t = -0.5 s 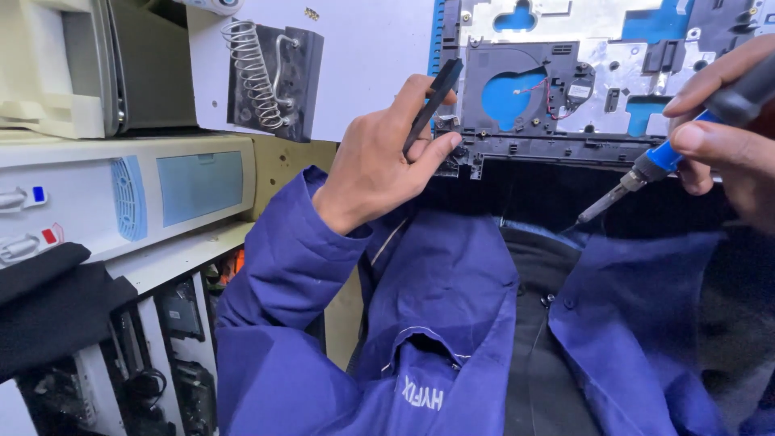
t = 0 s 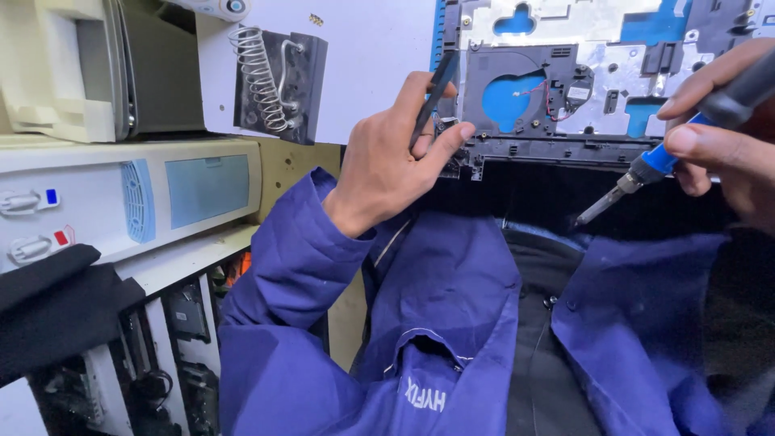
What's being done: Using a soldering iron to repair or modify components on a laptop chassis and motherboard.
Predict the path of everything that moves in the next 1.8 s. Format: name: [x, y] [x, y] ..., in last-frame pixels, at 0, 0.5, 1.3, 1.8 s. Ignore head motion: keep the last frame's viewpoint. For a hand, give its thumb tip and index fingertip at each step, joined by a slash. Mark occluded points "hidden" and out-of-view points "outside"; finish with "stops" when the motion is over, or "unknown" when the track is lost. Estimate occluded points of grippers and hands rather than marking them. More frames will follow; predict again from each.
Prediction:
black plastic strip: [434, 98] [427, 107] [382, 87] [383, 74]
left hand: [466, 128]/[450, 98] [454, 146]/[448, 106] [417, 108]/[416, 80] [380, 79]/[408, 51]

